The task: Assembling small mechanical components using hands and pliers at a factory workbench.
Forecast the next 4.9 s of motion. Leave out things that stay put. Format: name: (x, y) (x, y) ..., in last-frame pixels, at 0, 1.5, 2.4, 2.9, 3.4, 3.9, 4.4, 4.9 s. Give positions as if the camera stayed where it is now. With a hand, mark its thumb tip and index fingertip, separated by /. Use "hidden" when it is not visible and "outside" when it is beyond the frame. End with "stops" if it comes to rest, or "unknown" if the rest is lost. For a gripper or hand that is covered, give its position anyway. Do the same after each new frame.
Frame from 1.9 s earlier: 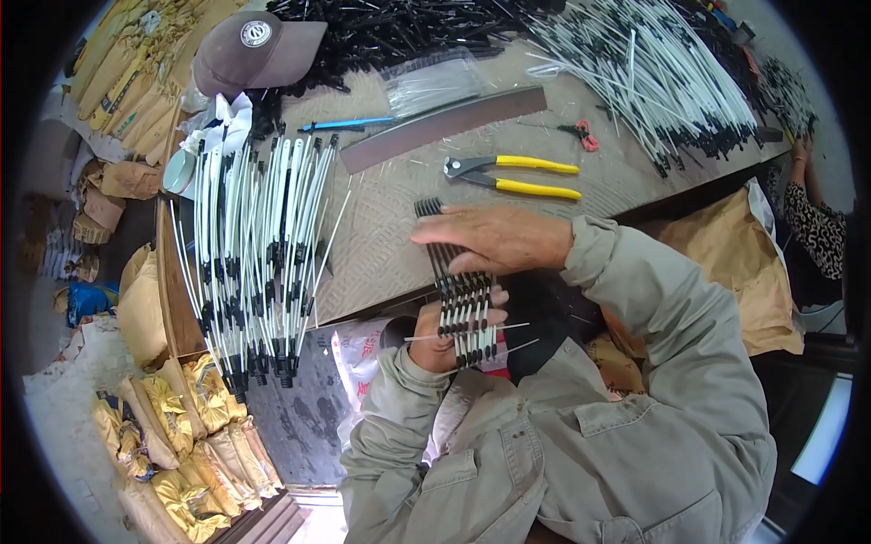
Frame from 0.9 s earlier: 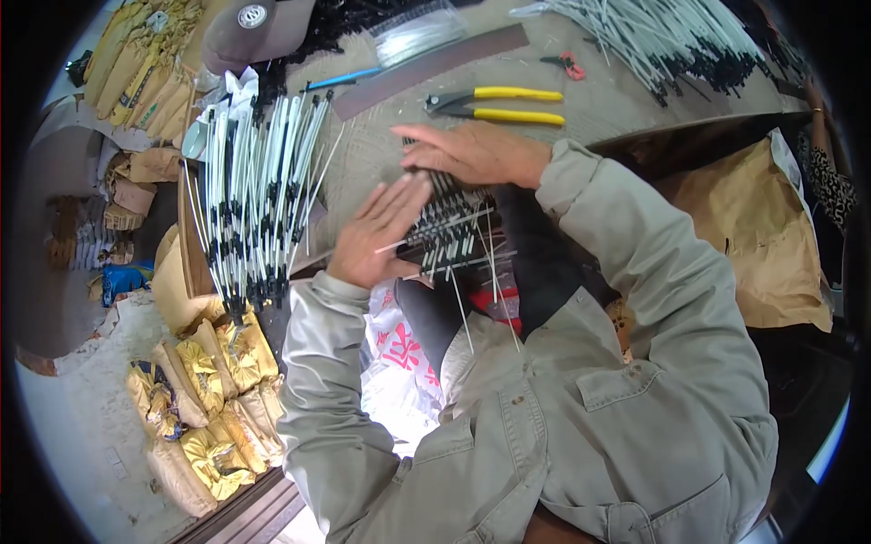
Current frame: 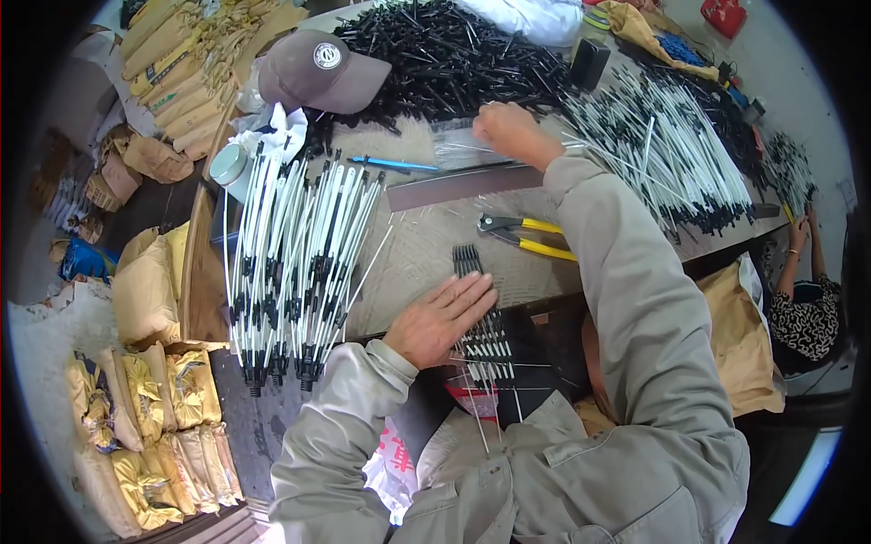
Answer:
bundle of white umbrella ribs with black joints: (480, 330) (479, 339) (481, 337) (480, 337) (480, 337) (466, 341) (468, 341) (483, 343)
thin metal tie wire: hidden (494, 241) hidden hidden hidden hidden (485, 243) (450, 252)
left hand: (461, 347)/(493, 291) (457, 361)/(492, 289) (465, 366)/(494, 289) unknown
right hand: (486, 133)/(485, 136) (530, 242)/(521, 237) (527, 242)/(520, 237) (529, 239)/(520, 234) (525, 238)/(518, 234) (515, 239)/(510, 237) (515, 240)/(507, 237) (491, 244)/(486, 237)

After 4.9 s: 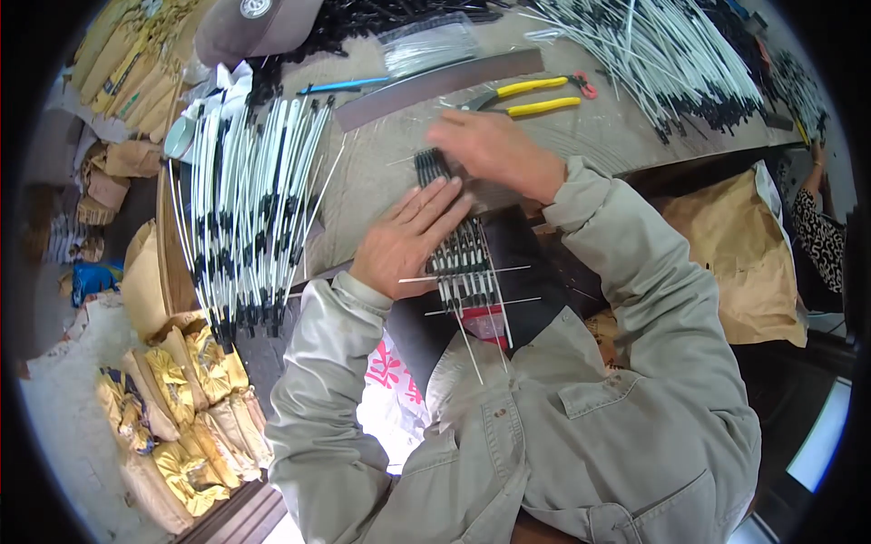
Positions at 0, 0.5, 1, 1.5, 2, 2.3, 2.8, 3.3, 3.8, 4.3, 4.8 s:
bundle of white umbrella ribs with black joints: (460, 256) (457, 238) (455, 209) (455, 212) (449, 234) (446, 235) (443, 235) (452, 251) (459, 217) (445, 216) (554, 259)
thin metal tie wire: (406, 159) hidden hidden hidden hidden hidden hidden hidden hidden hidden (534, 223)
left hand: (435, 268)/(467, 197) (455, 260)/(474, 194) (439, 260)/(473, 197) (460, 245)/(466, 192) (463, 247)/(455, 189) (468, 243)/(456, 184) (471, 246)/(462, 190) (480, 259)/(460, 190) (478, 248)/(466, 189) (452, 243)/(449, 203) (537, 298)/(541, 253)
right hand: (452, 143)/(445, 136) (486, 324)/(460, 316) (464, 326)/(421, 300) (487, 332)/(464, 331) (467, 268)/(441, 252) (459, 267)/(438, 245) (462, 266)/(447, 250) (459, 257)/(447, 255) (505, 286)/(516, 219) (443, 285)/(413, 218) (528, 313)/(510, 285)

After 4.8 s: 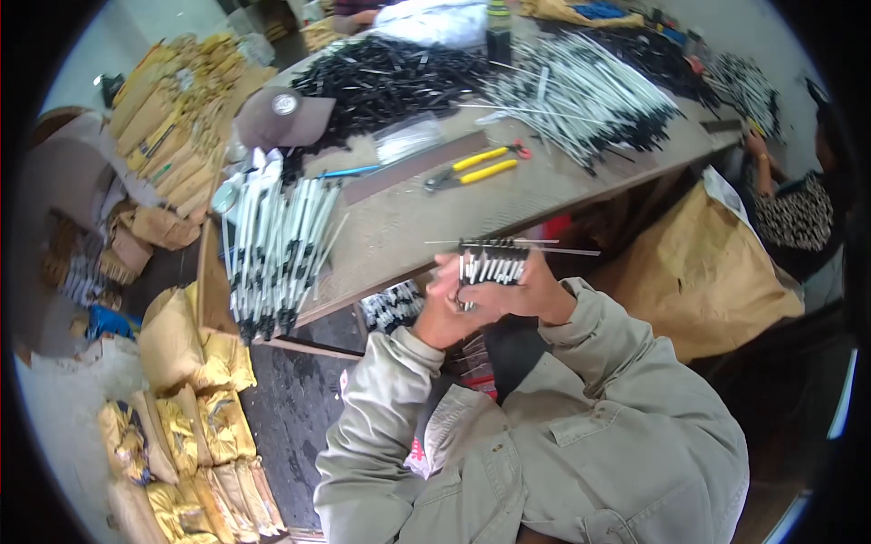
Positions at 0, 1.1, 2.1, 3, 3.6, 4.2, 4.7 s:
bundle of white umbrella ribs with black joints: (491, 268) (532, 307) (542, 298) (545, 293) (540, 304) (527, 322) (521, 318)
black plastic umbrella hub: hidden hidden hidden hidden (467, 227) (472, 283) (473, 277)
thin metal tie wire: (470, 242) (528, 267) (532, 267) (533, 261) (521, 273) (495, 287) (491, 287)
left hand: (497, 317)/(492, 277) (498, 269)/(499, 269) (291, 180)/(282, 174) (323, 160)/(315, 150) (471, 233)/(472, 217) (456, 272)/(471, 267) (461, 267)/(473, 264)
right hand: (463, 293)/(445, 272) (516, 312)/(503, 303) (533, 295)/(521, 293) (535, 290)/(523, 288) (530, 305)/(516, 310) (510, 324)/(494, 307) (505, 323)/(487, 301)

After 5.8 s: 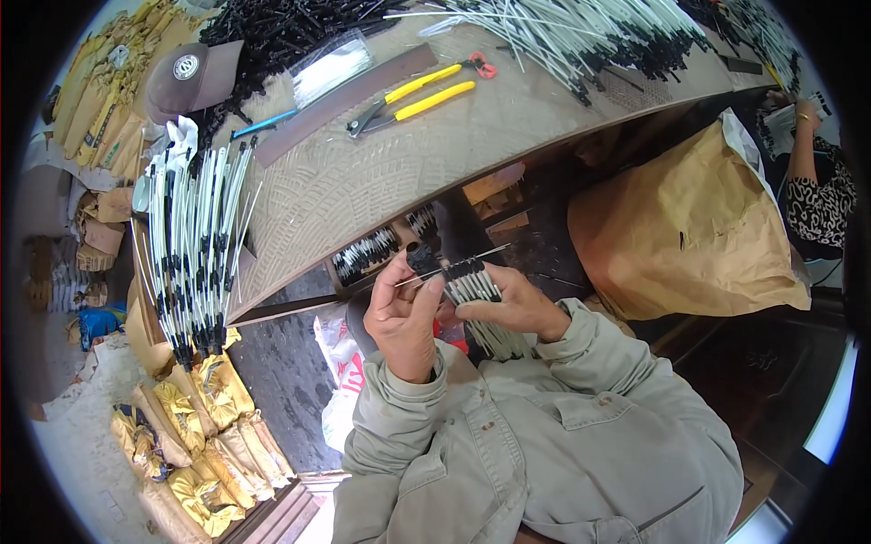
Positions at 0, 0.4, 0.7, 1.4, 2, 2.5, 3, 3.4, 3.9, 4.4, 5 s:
bundle of white umbrella ribs with black joints: (480, 296) (480, 298) (483, 300) (488, 312) (481, 320) (474, 311) (471, 307) (467, 308) (476, 323) (476, 327) (482, 341)
black plastic umbrella hub: (422, 257) (425, 259) (426, 263) (443, 272) (424, 272) (421, 276) (420, 284) (417, 292) (425, 305) (423, 326) (437, 353)
thin metal tie wire: (435, 271) (438, 271) (440, 274) (451, 277) (439, 280) (460, 282) (465, 275) (453, 278) (456, 288) (453, 302) (461, 324)
left hand: (433, 285)/(405, 250) (432, 292)/(411, 251) (434, 295)/(411, 257) (440, 289)/(426, 260) (425, 293)/(414, 264) (421, 296)/(412, 267) (420, 304)/(410, 274) (410, 307)/(410, 276) (419, 321)/(427, 288) (419, 347)/(429, 305) (423, 370)/(434, 332)
right hand: (461, 313)/(442, 278) (460, 312)/(445, 286) (461, 315)/(448, 285) (474, 323)/(457, 284) (501, 256)/(494, 252) (456, 321)/(460, 263) (448, 316)/(443, 287) (450, 316)/(437, 292) (457, 322)/(446, 293) (457, 339)/(463, 325) (463, 369)/(458, 340)

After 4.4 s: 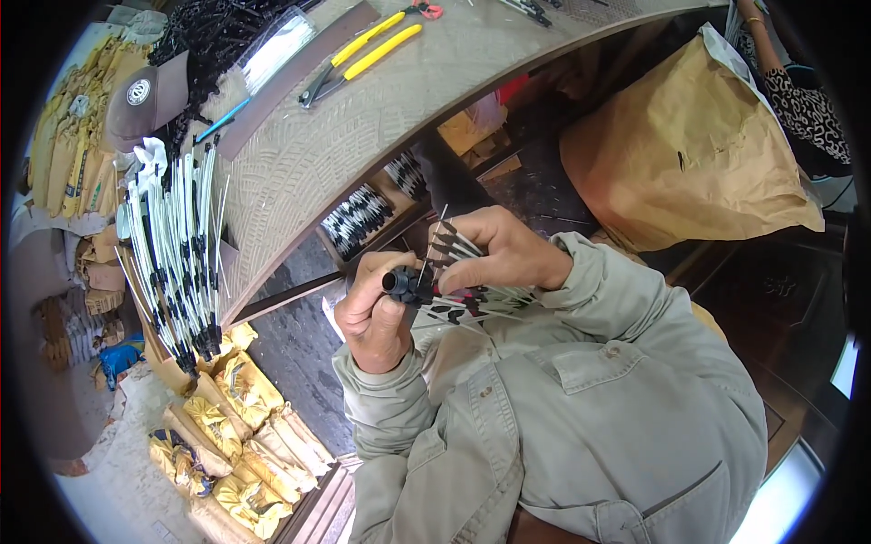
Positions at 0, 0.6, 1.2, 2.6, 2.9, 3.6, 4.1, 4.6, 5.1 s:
bundle of white umbrella ribs with black joints: (460, 275) (469, 289) (473, 294) (446, 251) (443, 251) (446, 248) (448, 253) (435, 267) (420, 269)
black plastic umbrella hub: (401, 283) (420, 309) (433, 325) (393, 252) (392, 248) (395, 244) (404, 253) (373, 266) (366, 267)
thin metal tie wire: (430, 252) (443, 273) (451, 291) (415, 247) (412, 246) (414, 236) (407, 244) (400, 251) (379, 251)
left hand: (398, 306)/(407, 259) (408, 330)/(415, 287) (419, 346)/(430, 299) (408, 263)/(392, 233) (404, 259)/(391, 232) (407, 258)/(394, 227) (423, 270)/(399, 235) (392, 270)/(374, 239) (375, 276)/(361, 243)
right hand: (441, 291)/(447, 275) (452, 323)/(444, 292) (467, 339)/(456, 311) (435, 260)/(439, 239) (431, 265)/(437, 239) (434, 263)/(424, 238) (443, 280)/(432, 254) (432, 293)/(417, 241) (426, 262)/(411, 245)

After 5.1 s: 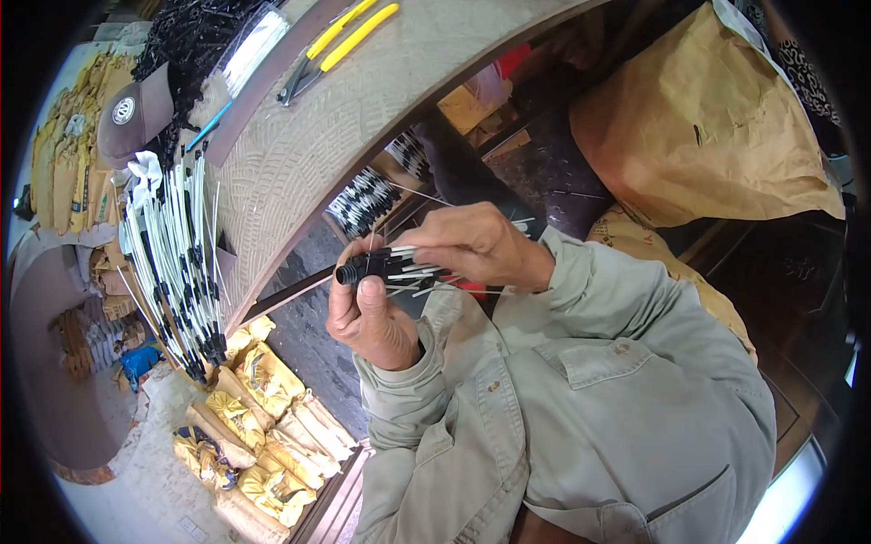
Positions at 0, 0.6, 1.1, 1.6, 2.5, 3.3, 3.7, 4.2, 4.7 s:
bundle of white umbrella ribs with black joints: (415, 268) (430, 272) (428, 271) (435, 277) (466, 277) (446, 301) (334, 394) (365, 399) (360, 379)
black plastic umbrella hub: (358, 269) (378, 280) (371, 295) (374, 295) (423, 328) (405, 331) (294, 449) (332, 427) (330, 388)
thin metal tie wire: (370, 252) (391, 258) (384, 276) hidden hidden hidden hidden hidden hidden
left hand: (366, 280)/(353, 243) (397, 275)/(370, 248) (388, 299)/(375, 257) (379, 308)/(372, 260) (455, 294)/(422, 293) (433, 302)/(401, 312) (315, 417)/(294, 429) (350, 400)/(330, 410) (351, 366)/(327, 372)
right hand: (422, 260)/(403, 242) (441, 268)/(409, 242) (435, 283)/(422, 262) (427, 279)/(419, 266) (489, 245)/(484, 244) (474, 265)/(454, 259) (462, 156)/(466, 150) (424, 207)/(423, 219) (411, 381)/(364, 329)

